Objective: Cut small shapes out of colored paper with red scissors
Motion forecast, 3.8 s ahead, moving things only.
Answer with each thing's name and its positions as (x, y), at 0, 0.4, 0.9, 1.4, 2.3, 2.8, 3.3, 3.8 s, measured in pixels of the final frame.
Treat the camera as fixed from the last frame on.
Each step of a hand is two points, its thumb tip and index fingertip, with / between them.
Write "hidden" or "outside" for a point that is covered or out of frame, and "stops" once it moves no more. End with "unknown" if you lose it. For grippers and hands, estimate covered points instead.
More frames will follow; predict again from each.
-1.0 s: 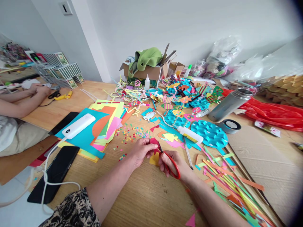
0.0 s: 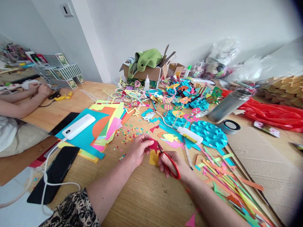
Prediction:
left hand: (156, 142)/(151, 140) (158, 144)/(153, 141) (158, 145)/(153, 143) (160, 146)/(156, 145) stops

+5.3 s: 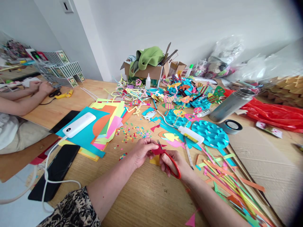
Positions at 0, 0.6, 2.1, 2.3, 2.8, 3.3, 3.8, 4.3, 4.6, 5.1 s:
small red paper cutout: (158, 149) (156, 148) (154, 143) stops

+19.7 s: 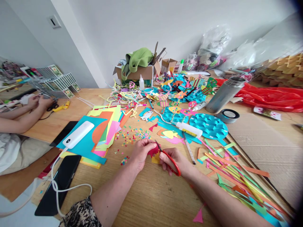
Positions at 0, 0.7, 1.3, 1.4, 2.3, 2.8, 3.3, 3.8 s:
small red paper cutout: (153, 150) (153, 150) (153, 148) (153, 147) (151, 142) stops

